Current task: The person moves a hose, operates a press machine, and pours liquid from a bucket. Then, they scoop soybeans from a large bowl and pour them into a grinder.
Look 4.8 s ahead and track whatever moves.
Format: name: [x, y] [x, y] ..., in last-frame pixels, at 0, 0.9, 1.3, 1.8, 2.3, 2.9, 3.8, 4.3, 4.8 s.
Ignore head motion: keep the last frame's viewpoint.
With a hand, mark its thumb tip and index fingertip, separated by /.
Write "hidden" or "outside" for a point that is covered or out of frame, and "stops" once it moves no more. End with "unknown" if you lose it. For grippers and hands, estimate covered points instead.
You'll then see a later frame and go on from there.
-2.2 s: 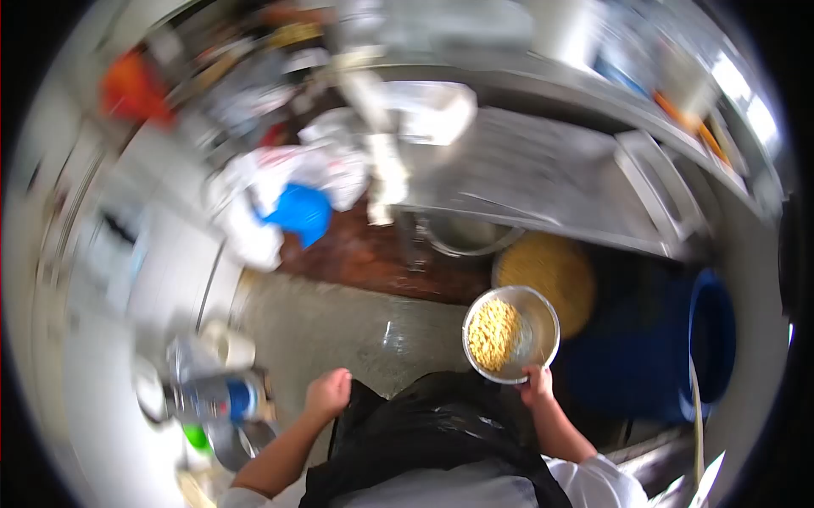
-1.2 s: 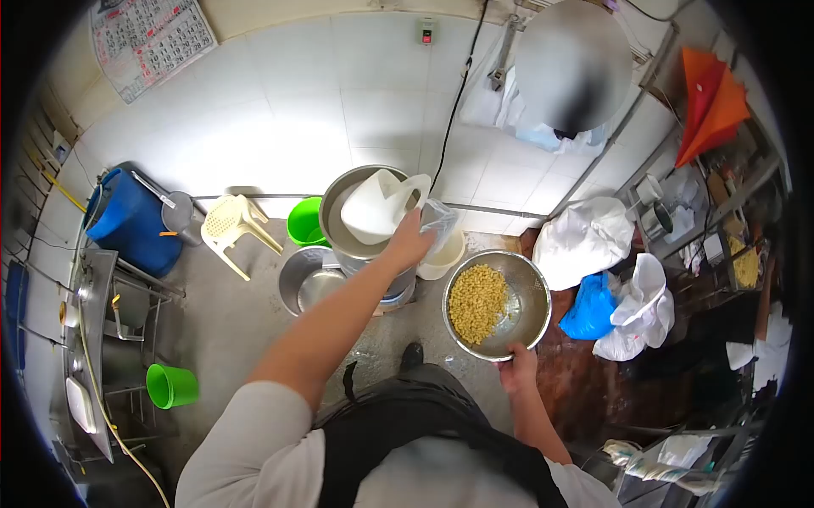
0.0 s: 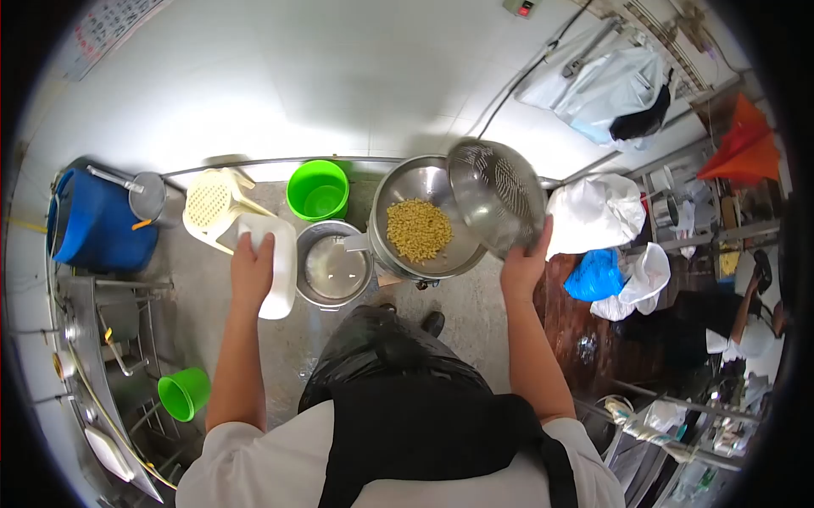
steel colander bowl: [497, 198] [473, 476] [492, 493] [525, 504] outside [540, 504] [547, 496] [536, 485] [535, 479]
white plastic jug scoop: [270, 264] [538, 412] [594, 469] [633, 452] stops
left hand: [271, 234]/[262, 235] [547, 438]/[550, 426] [604, 479]/[608, 472] [641, 464]/[644, 454] [591, 493]/[604, 492] [584, 486]/[598, 488] stops
right hand: [514, 246]/[536, 219] [453, 491]/[459, 486] [477, 506]/[478, 503] outside outside [549, 505]/[553, 506] [542, 501]/[547, 505] [524, 492]/[524, 494] [524, 481]/[524, 480]

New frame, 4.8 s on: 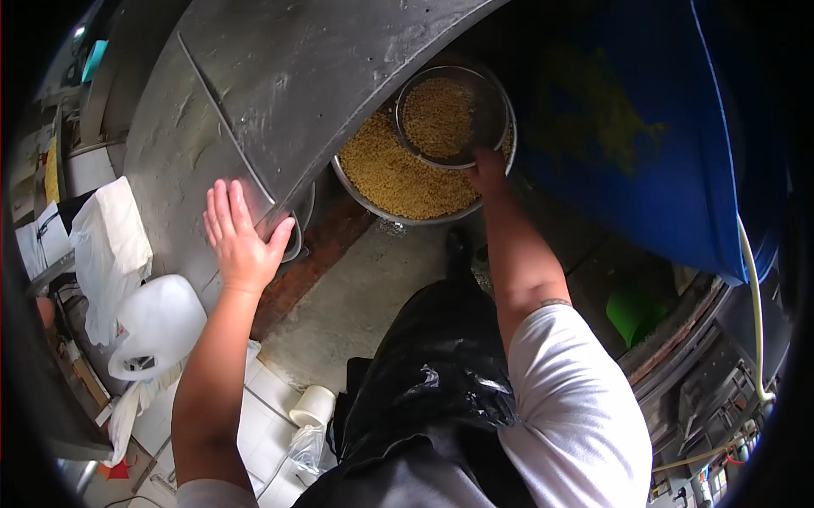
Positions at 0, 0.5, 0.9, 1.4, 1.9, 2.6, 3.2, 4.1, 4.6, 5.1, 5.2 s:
steel colander bowl: [450, 116] [429, 284] [352, 445] [294, 486] outside [300, 503] [392, 468] [450, 386] [490, 223] [446, 81] [440, 73]
left hand: [286, 216]/[234, 177] [309, 394]/[284, 378] [363, 487]/[365, 485] outside outside outside [335, 501]/[331, 497] [320, 411]/[304, 397] [286, 229]/[233, 192] [296, 213]/[242, 169] [297, 214]/[243, 169]
right hand: [469, 146]/[468, 142] [469, 317]/[468, 285] [386, 451]/[373, 430] [303, 489]/[292, 476] outside [306, 503]/[297, 497] [415, 479]/[414, 466] [478, 411]/[491, 386] [525, 254]/[554, 212] [476, 76]/[477, 40] [464, 70]/[462, 42]

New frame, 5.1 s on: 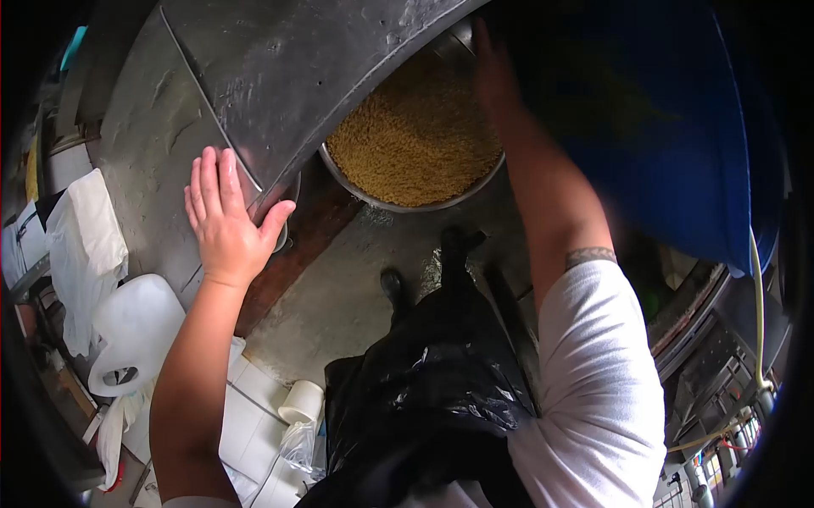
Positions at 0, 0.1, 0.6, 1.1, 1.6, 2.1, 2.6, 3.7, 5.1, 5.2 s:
steel colander bowl: [448, 63] [441, 55] [438, 73] [451, 90] [445, 93] [440, 109] [480, 276] [293, 502] [341, 475] [355, 468]
right hand: [480, 60]/[482, 24] [467, 54]/[466, 26] [462, 75]/[463, 46] [478, 100]/[480, 97] [475, 123]/[475, 116] [468, 144]/[468, 134] [515, 310]/[510, 282] [295, 504]/[285, 495] [355, 483]/[351, 470] [375, 477]/[372, 465]

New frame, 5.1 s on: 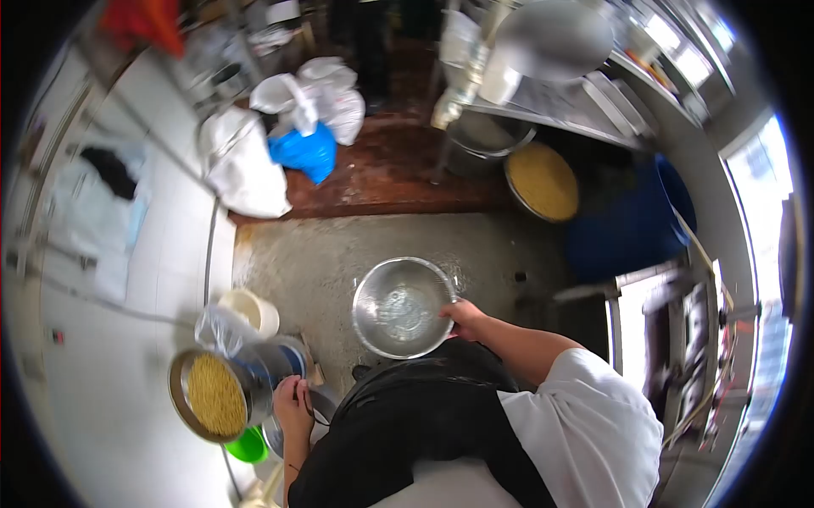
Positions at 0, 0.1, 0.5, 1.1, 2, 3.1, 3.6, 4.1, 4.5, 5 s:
steel colander bowl: [404, 307] [443, 298] [530, 265] [575, 239] [592, 164] [577, 166] [569, 169] [560, 173] [559, 171] [575, 191]
left hand: [303, 380]/[298, 376] [326, 354]/[317, 347] [482, 251]/[475, 238] [539, 175]/[535, 162] [578, 133]/[582, 117] stops
right hand: [439, 311]/[437, 297] [475, 307]/[473, 295] [550, 283]/[548, 275] [589, 258]/[594, 251] [600, 169]/[608, 165] [584, 172]/[590, 163] [576, 180]/[583, 177] [570, 186]/[570, 188] [566, 185]/[566, 187] [584, 209]/[581, 206]

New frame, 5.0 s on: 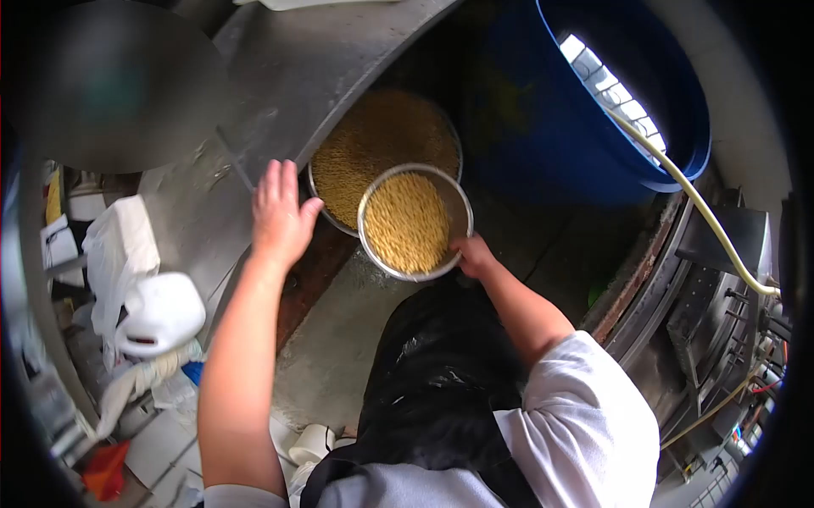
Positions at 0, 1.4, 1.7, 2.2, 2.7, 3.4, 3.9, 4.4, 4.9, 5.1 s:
steel colander bowl: [415, 221] outside outside outside outside [367, 482] [395, 403] [424, 256] [414, 127] [407, 104]
left hand: [315, 202]/[288, 164] outside outside outside outside outside [292, 434]/[280, 417] [290, 232]/[265, 189] [292, 186]/[272, 151] [292, 187]/[272, 150]
right hand: [450, 243]/[446, 229] outside outside outside outside [400, 496]/[397, 478] [425, 429]/[431, 408] [460, 289]/[478, 254] [433, 120]/[442, 95] [415, 87]/[419, 71]

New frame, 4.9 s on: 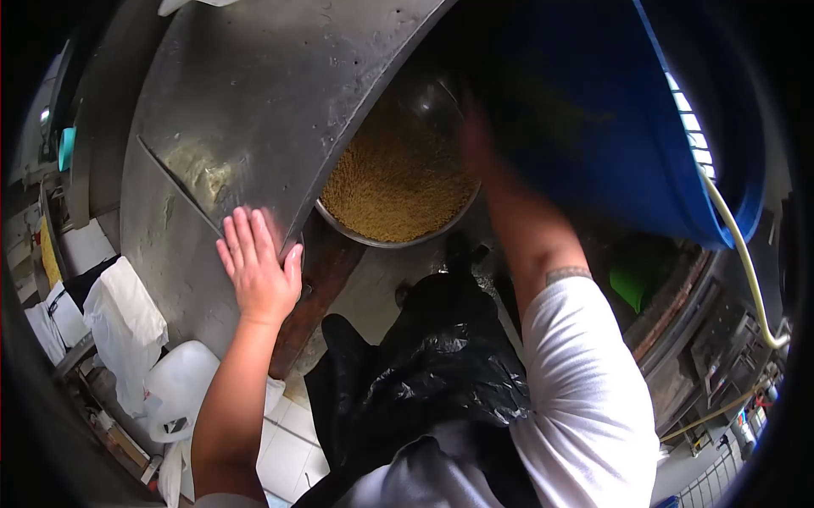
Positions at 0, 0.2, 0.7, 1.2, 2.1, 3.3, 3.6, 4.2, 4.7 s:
steel colander bowl: [430, 117] [415, 82] [404, 106] [402, 120] [415, 148] outside outside outside outside
right hand: [454, 107]/[464, 74] [422, 59]/[425, 38] [417, 89]/[401, 65] [437, 121]/[442, 108] [449, 171]/[449, 160] outside/[311, 503] outside/[309, 507] outside outside

